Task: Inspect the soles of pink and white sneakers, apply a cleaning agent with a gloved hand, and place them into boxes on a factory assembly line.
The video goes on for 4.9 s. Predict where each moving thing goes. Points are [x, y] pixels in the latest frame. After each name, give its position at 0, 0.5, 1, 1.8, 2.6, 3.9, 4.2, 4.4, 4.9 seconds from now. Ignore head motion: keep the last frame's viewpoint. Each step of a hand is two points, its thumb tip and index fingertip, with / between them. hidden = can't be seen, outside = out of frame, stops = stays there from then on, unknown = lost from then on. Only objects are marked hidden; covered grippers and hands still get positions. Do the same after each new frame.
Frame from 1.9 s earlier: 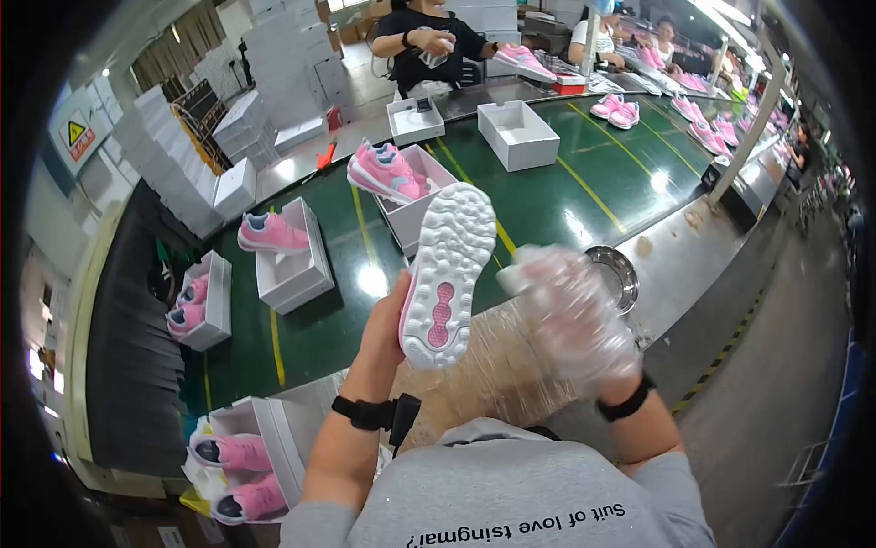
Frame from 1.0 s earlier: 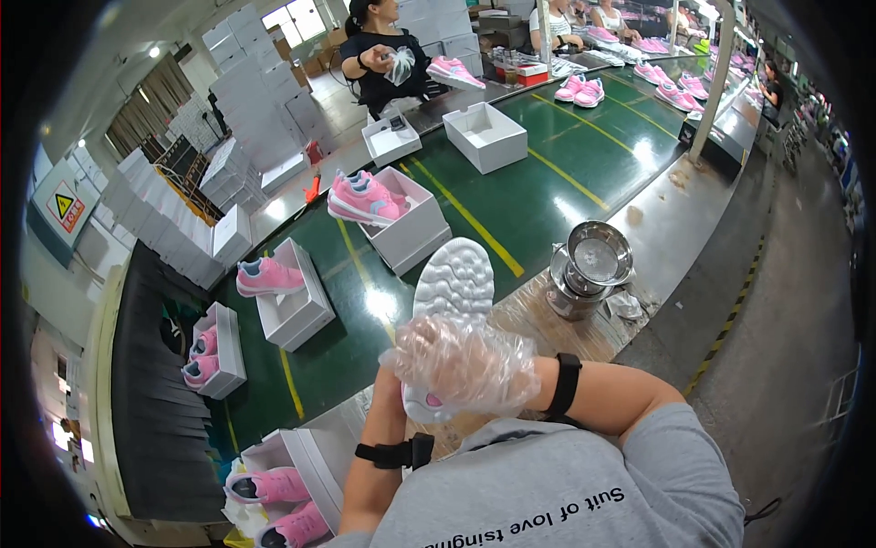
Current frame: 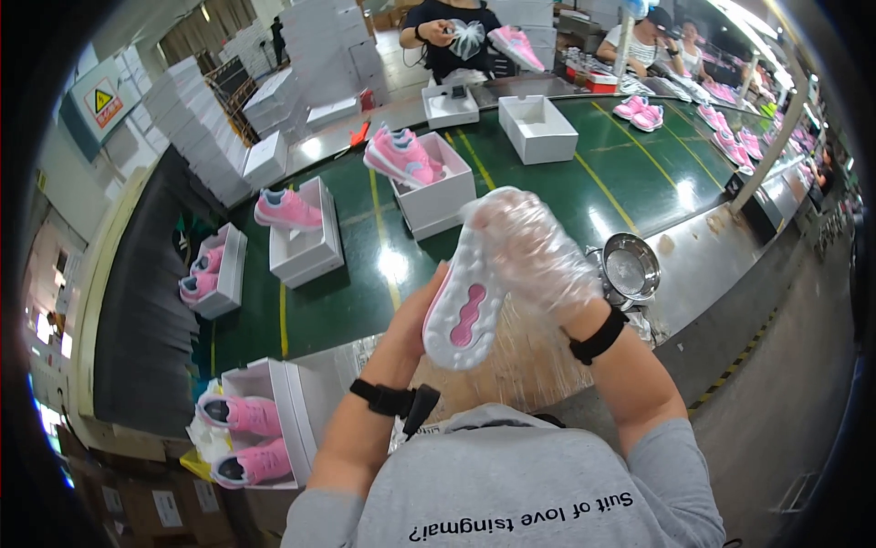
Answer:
pink and white sneaker: [472, 281] [414, 249] [404, 274] [269, 239] [230, 268] stops
pink and white sneaker: [287, 210] [287, 210] [287, 210] [287, 210] [262, 194] [532, 283] [528, 289] [515, 278] [504, 277]
small white wiping cloth: [478, 214] [478, 305] [448, 243] [512, 302] [487, 295] [535, 183] [483, 235] [461, 261] [511, 195]
left hand: [439, 264]/[469, 267] [388, 243]/[425, 239] [385, 275]/[420, 275] [272, 256]/[273, 255] [263, 235]/[264, 237] [451, 284]/[469, 298] [445, 288]/[463, 300] [439, 285]/[456, 294] [430, 291]/[455, 301]
right hand: [492, 247]/[484, 227] [489, 330]/[469, 315] [465, 269]/[454, 260] [505, 303]/[507, 298] [480, 302]/[488, 295] [532, 226]/[526, 196] [514, 267]/[497, 244] [485, 291]/[475, 280] [527, 221]/[509, 202]

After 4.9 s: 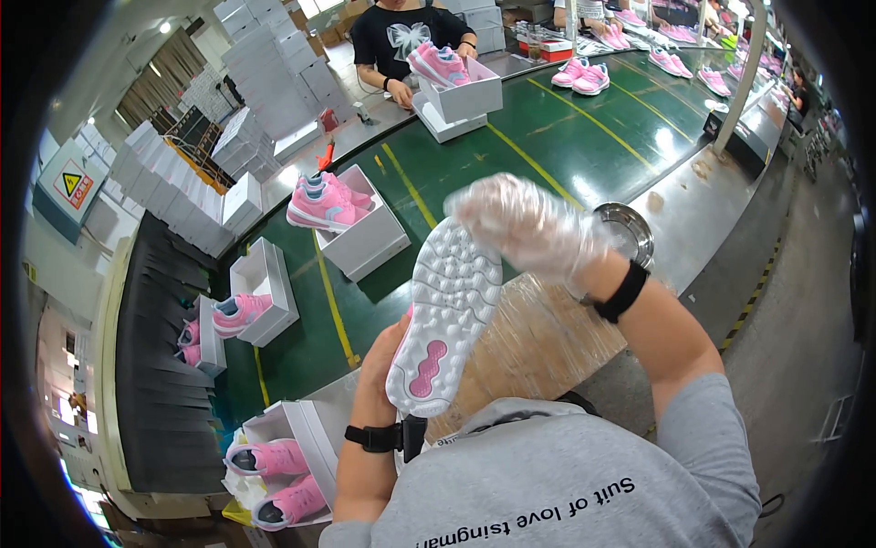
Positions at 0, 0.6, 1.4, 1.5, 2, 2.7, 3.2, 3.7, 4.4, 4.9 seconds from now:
pink and white sneaker: [445, 315] [446, 311] [414, 327] [418, 330] [334, 338] [226, 305] stops
pink and white sneaker: [322, 207] [322, 207] [322, 207] [322, 207] [322, 207] [322, 207] [287, 226] [270, 216] [472, 304] [482, 301]
small white wiping cloth: [460, 205] [430, 222] [444, 266] [462, 224] [491, 279] [475, 312] [464, 304] [478, 318] [459, 206] [431, 297]
left hand: [407, 315]/[437, 316] [420, 295]/[446, 298] [385, 329]/[414, 318] [386, 328]/[412, 320] [327, 344]/[331, 336] [228, 317]/[229, 314] [304, 228]/[303, 214] [271, 255]/[255, 250] [433, 287]/[461, 292] [434, 292]/[460, 292]
right hand: [483, 228]/[458, 214] [451, 241]/[436, 225] [469, 282]/[449, 275] [470, 234]/[462, 224] [491, 272]/[487, 267] [473, 313]/[473, 306] [456, 302]/[469, 294] [488, 313]/[477, 316] [484, 216]/[466, 202] [475, 288]/[455, 272]

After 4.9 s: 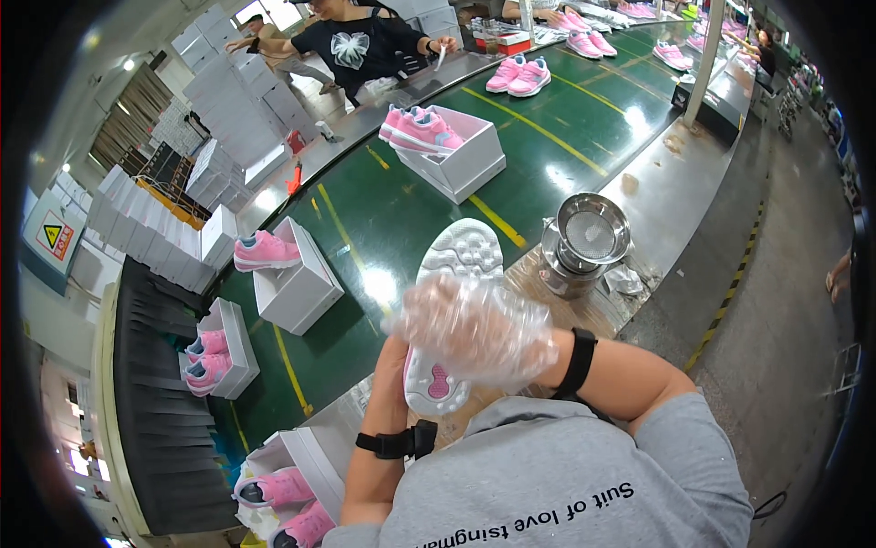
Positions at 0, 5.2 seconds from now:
pink and white sneaker: [452, 318] [368, 290]
small white wiping cloth: [400, 319] [485, 288]
left hand: [407, 310]/[435, 305] [337, 338]/[356, 301]
right hand: [444, 305]/[421, 291] [507, 289]/[490, 263]

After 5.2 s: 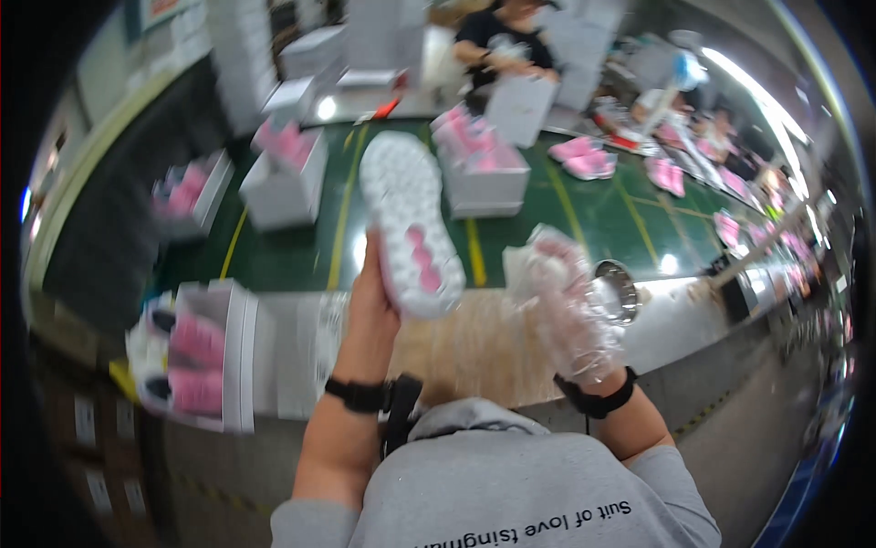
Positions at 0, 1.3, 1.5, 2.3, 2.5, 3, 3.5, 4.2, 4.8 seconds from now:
pink and white sneaker: [409, 223] [236, 167] [203, 86] [248, 126] stops
pink and white sneaker: [283, 144] [283, 144] [283, 144] [263, 178] [259, 182] [265, 115] [405, 265] [413, 313] [427, 300]
small white wiping cloth: [521, 270] [429, 269] [429, 284] [426, 285] [422, 284] [441, 289] [377, 270] [391, 297] hidden
left hand: [364, 236]/[395, 224] [248, 211]/[251, 204] [222, 165]/[216, 153] [250, 177]/[250, 172] [248, 170]/[248, 174] [244, 118]/[234, 115] [365, 238]/[387, 257] [382, 293]/[396, 305] [385, 288]/[410, 297]
right hand: [540, 279]/[535, 256] [426, 265]/[429, 255] [430, 280]/[433, 269] [416, 291]/[423, 291] [416, 288]/[423, 289] [439, 290]/[448, 276] [418, 276]/[404, 256] [427, 297]/[418, 281] [473, 260]/[468, 258]

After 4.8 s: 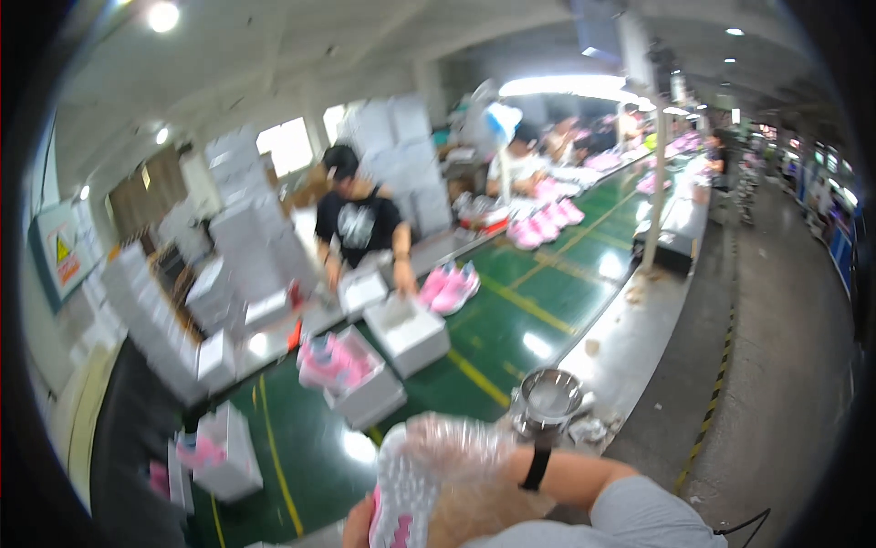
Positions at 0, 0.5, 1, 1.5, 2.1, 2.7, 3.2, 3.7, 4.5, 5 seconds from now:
pink and white sneaker: [404, 493] [415, 441] [408, 474] [419, 488] [401, 457] [395, 468] [392, 480] [401, 484] [441, 445] [455, 457]
small white wiping cloth: hidden hidden hidden [412, 398] [380, 537] [400, 483] [391, 468] [381, 491] hidden hidden
left hand: [367, 504]/[391, 497] [379, 481]/[404, 477] [385, 485]/[414, 479] [386, 483]/[408, 482] [372, 456]/[401, 455] [365, 464]/[394, 456] [365, 478]/[390, 472] [370, 483]/[392, 482] [401, 477]/[416, 473] [419, 493]/[431, 488]
right hand: [412, 458]/[408, 457] [454, 484]/[443, 460] [450, 498]/[422, 482] [423, 421]/[415, 405] [411, 532]/[388, 529] [431, 489]/[406, 481] [417, 472]/[406, 466] [404, 506]/[380, 502] [503, 492]/[500, 485] [508, 501]/[502, 494]

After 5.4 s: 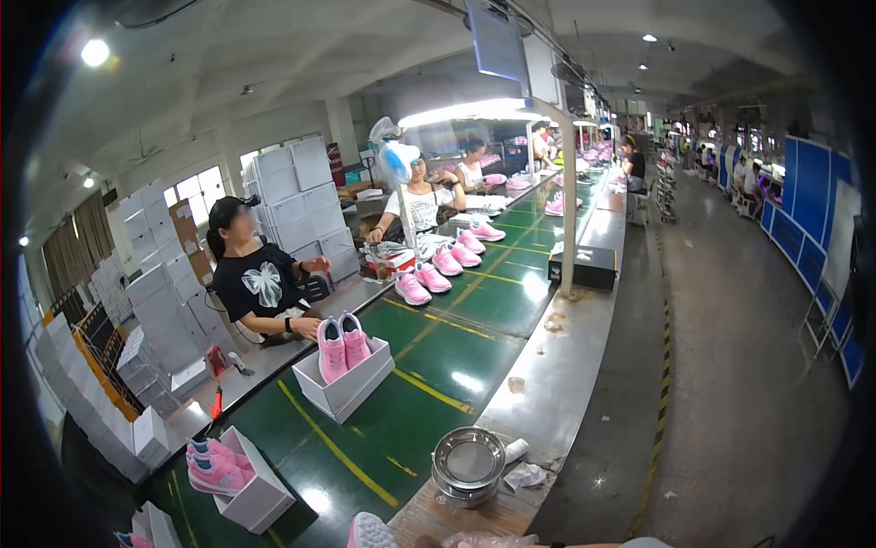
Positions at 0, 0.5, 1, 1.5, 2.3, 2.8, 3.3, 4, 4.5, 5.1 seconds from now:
pink and white sneaker: [371, 533] [380, 536] outside [362, 526] [380, 527] [382, 526] [377, 522] outside [143, 542] [123, 525]
left hand: outside outside outside outside outside outside outside outside outside/[132, 539] outside/[142, 542]
right hand: outside outside/[438, 546] outside outside outside outside/[450, 546] outside/[454, 543] outside outside outside

